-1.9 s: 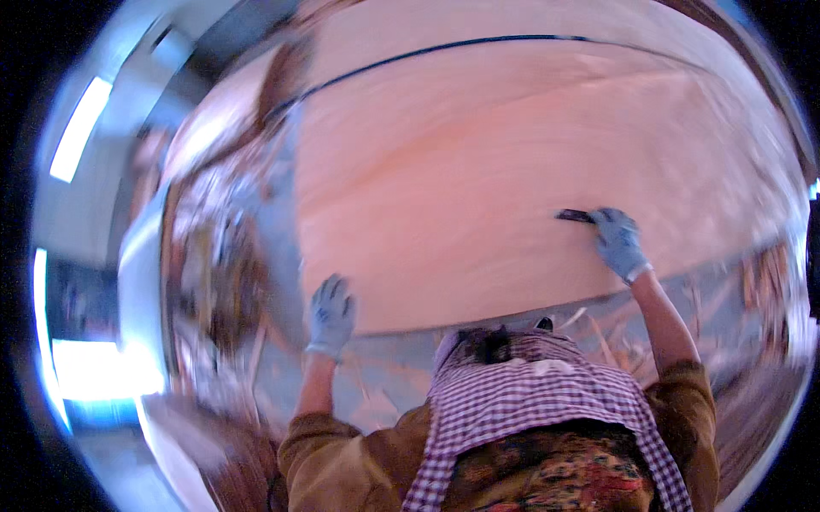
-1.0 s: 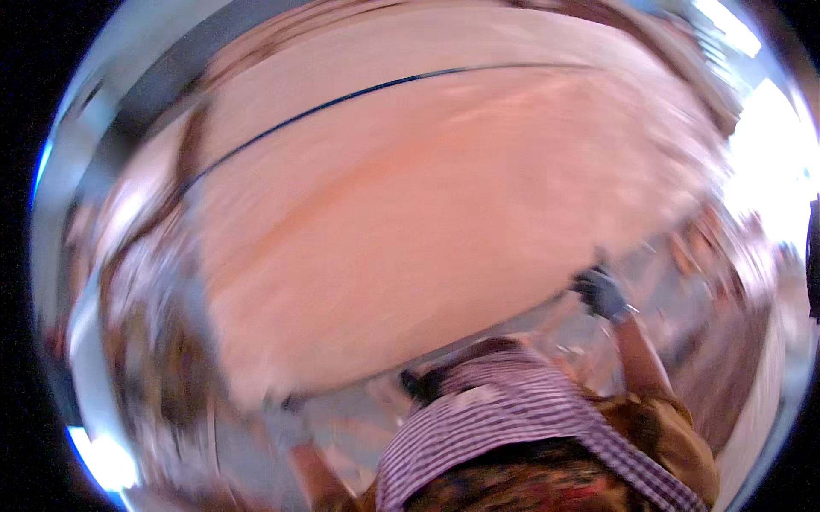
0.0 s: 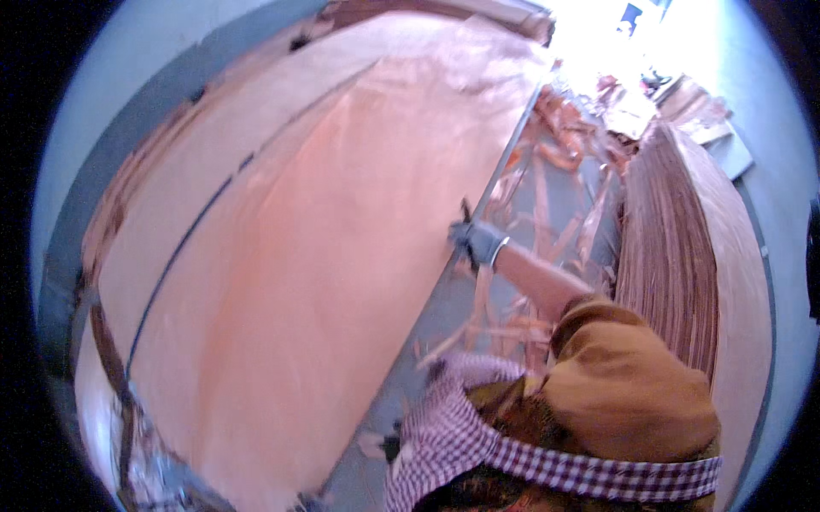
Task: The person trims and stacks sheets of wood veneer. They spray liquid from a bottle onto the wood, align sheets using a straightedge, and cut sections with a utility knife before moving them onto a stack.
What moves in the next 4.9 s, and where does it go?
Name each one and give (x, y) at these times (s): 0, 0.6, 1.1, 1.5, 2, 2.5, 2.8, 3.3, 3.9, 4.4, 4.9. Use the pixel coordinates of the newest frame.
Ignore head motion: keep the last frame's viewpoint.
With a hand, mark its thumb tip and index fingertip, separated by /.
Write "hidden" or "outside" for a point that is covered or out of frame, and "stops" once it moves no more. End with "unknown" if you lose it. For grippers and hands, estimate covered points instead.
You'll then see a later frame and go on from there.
black utility knife: (469, 230) (488, 251) (480, 261) (472, 260) (477, 258) (457, 249) (444, 255) (474, 231) (478, 227) (444, 258) (380, 359)
large wood veneer sheet: (352, 243) (355, 277) (364, 261) (377, 216) (384, 205) (393, 202) (340, 246) (299, 343) (285, 339) (268, 392) (272, 394)
left hand: (294, 496)/(297, 491) (300, 503)/(308, 491) (358, 433)/(327, 424) (350, 428)/(334, 422) (340, 430)/(334, 422) (348, 430)/(334, 424) (348, 445)/(327, 440) outside outside (278, 507)/(262, 504) outside
right hand: (453, 233)/(453, 234) (474, 248)/(467, 250) (483, 268)/(489, 260) (471, 266)/(473, 261) (468, 259)/(462, 261) (452, 266)/(447, 260) (441, 268)/(436, 265) (465, 237)/(462, 237) (464, 226)/(467, 226) (433, 258)/(440, 261) (388, 368)/(395, 356)

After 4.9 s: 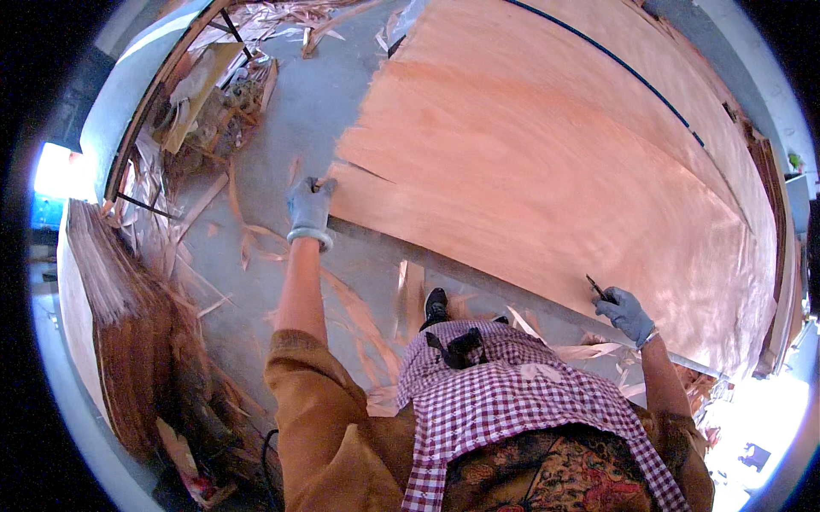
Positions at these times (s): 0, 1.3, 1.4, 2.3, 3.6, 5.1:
black utility knife: (601, 293) (619, 316) (616, 312) (594, 322) (370, 166) (655, 280)
large wood veneer sheet: (557, 186) (562, 206) (556, 204) (565, 219) (613, 205) (613, 205)
left hand: (330, 184)/(321, 188) (347, 144)/(333, 129) (395, 163)/(388, 134) (339, 218)/(326, 185) (406, 218)/(372, 181) (452, 225)/(442, 207)
right hand: (599, 304)/(603, 306) (614, 326)/(611, 323) (613, 321)/(609, 322) (590, 326)/(578, 331) (389, 174)/(396, 170) (660, 293)/(657, 286)

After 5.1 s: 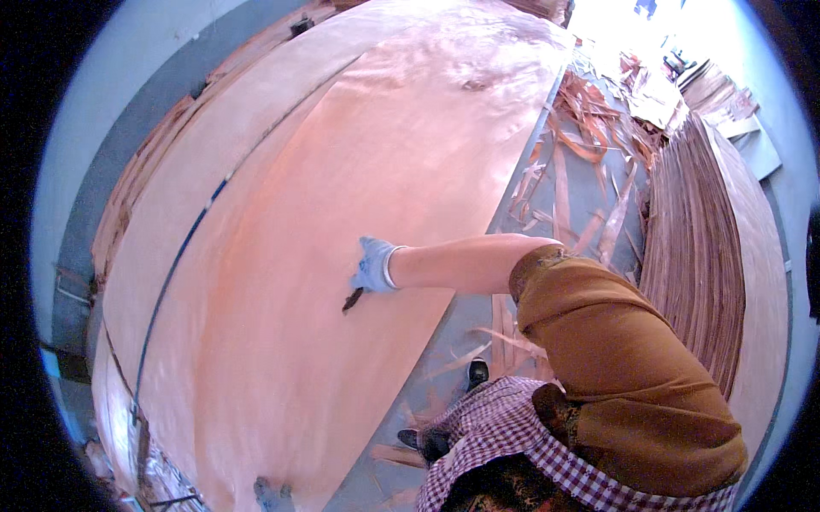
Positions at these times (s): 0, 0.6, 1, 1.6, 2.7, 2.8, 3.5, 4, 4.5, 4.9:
black utility knife: (352, 298) (401, 212) (465, 126) (510, 73) (523, 45) (523, 44) (532, 36) (534, 35) (543, 29) (547, 24)
left hand: (281, 482)/(270, 481) (349, 359)/(327, 353) (347, 302)/(323, 303) (484, 155)/(456, 148) (532, 52)/(518, 47) (534, 51)/(519, 47) (539, 38)/(529, 34) stops
right hand: (372, 289)/(366, 288) (421, 200)/(410, 204) (480, 119)/(469, 123) (521, 71)/(516, 74) (529, 43)/(527, 45) (529, 42)/(527, 45) (538, 34)/(535, 37) (539, 32)/(536, 34) (547, 27)/(545, 27) (551, 26)/(548, 28)

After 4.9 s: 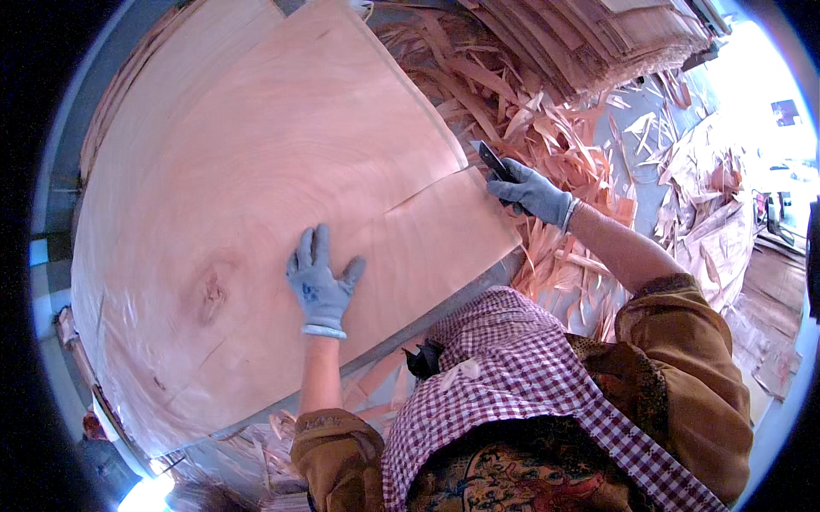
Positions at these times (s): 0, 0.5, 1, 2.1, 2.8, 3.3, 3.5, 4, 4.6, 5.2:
black utility knife: (497, 168) (497, 169) (476, 146) (488, 159) (489, 154) (428, 207) (422, 205) (484, 290) (502, 212) (442, 134)
small veneer offcut: hidden hidden hidden hidden hidden hidden hidden (467, 225) (479, 201) (471, 179)
left hand: (359, 261)/(323, 230) (368, 244)/(330, 225) (375, 248)/(328, 226) (379, 248)/(331, 223) (375, 252)/(341, 226) (380, 250)/(361, 221) (413, 246)/(402, 214) (418, 241)/(407, 211) (419, 242)/(408, 211) (408, 259)/(390, 227)
right hand: (490, 189)/(489, 178) (497, 187)/(502, 174) (470, 168)/(475, 155) (482, 183)/(485, 170) (487, 176)/(493, 166) (441, 230)/(452, 228) (438, 234)/(446, 227) (495, 318)/(503, 309) (510, 232)/(506, 215) (452, 154)/(439, 152)

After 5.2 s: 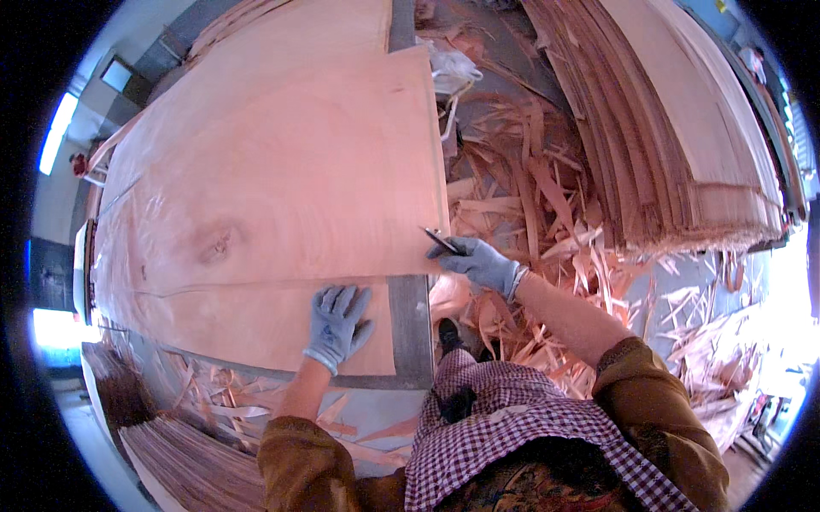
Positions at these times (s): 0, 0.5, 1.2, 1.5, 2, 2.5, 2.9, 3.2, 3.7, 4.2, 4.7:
black utility knife: (445, 243) (367, 22) outside (448, 85) (456, 42) outside (484, 80) (463, 102) (476, 85) (460, 112) (459, 134)
large wood veneer sheet: (250, 205) (258, 158) (262, 119) (264, 121) (280, 109) stops
white perforated tape strip: (450, 122) (450, 122) (450, 122) (450, 122) (439, 66) (496, 33) (467, 74) (462, 142) (468, 143) (454, 192) (473, 240)
left hand: (368, 325)/(367, 294) (374, 331)/(371, 300) (379, 246)/(355, 222) (345, 110)/(323, 102) (412, 88)/(403, 85) (469, 79)/(468, 85) (458, 98)/(456, 99) (443, 150)/(437, 153) (434, 169)/(425, 173) (475, 240)/(475, 248) (507, 355)/(505, 358)
right hand: (442, 266)/(435, 257) (361, 48)/(352, 51) outside/(347, 1) (448, 87)/(442, 89) (462, 45)/(457, 47) outside (484, 81)/(472, 80) (473, 104)/(461, 107) (480, 90)/(472, 92) (466, 112)/(459, 115) (470, 148)/(452, 156)

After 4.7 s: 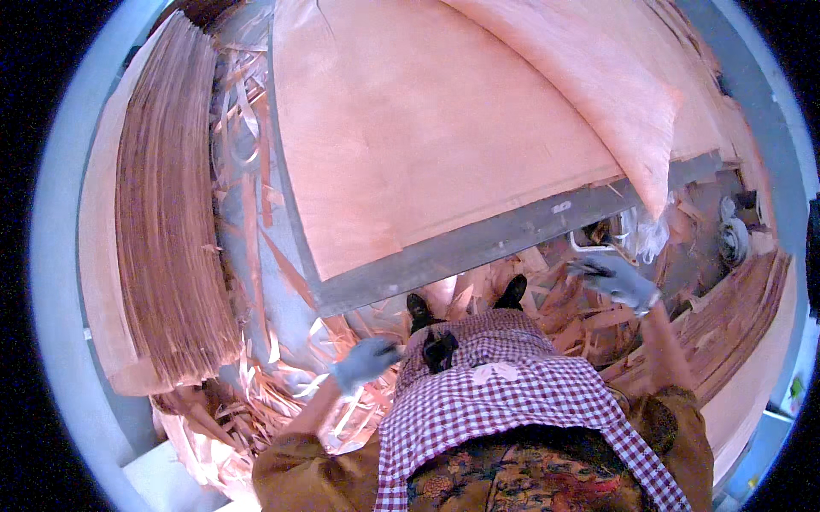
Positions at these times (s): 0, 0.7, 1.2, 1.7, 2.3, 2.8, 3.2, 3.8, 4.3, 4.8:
black utility knife: (592, 269) (428, 223) (418, 210) (418, 220) (434, 253) (377, 123) (386, 168) (366, 206) (217, 247) (191, 158)
white perforated tape strip: (493, 300) (392, 254) (386, 248) (406, 244) (438, 274) (444, 211) (449, 227) (389, 272) (226, 252) (220, 157)
left hand: (392, 364)/(389, 361) (308, 278)/(318, 283) (310, 287)/(317, 278) (352, 286)/(338, 262) (422, 272)/(409, 234) (372, 169)/(363, 142) (374, 175)/(367, 142) (254, 297)/(257, 273) (112, 352)/(120, 338) (71, 225)/(80, 212)
right hand: (581, 284)/(570, 265) (427, 244)/(429, 239) (423, 229)/(428, 228) (427, 228)/(436, 218) (441, 258)/(445, 249) (381, 146)/(390, 145) (390, 193)/(398, 197) (358, 234)/(369, 224) (217, 260)/(225, 253) (191, 169)/(195, 167)

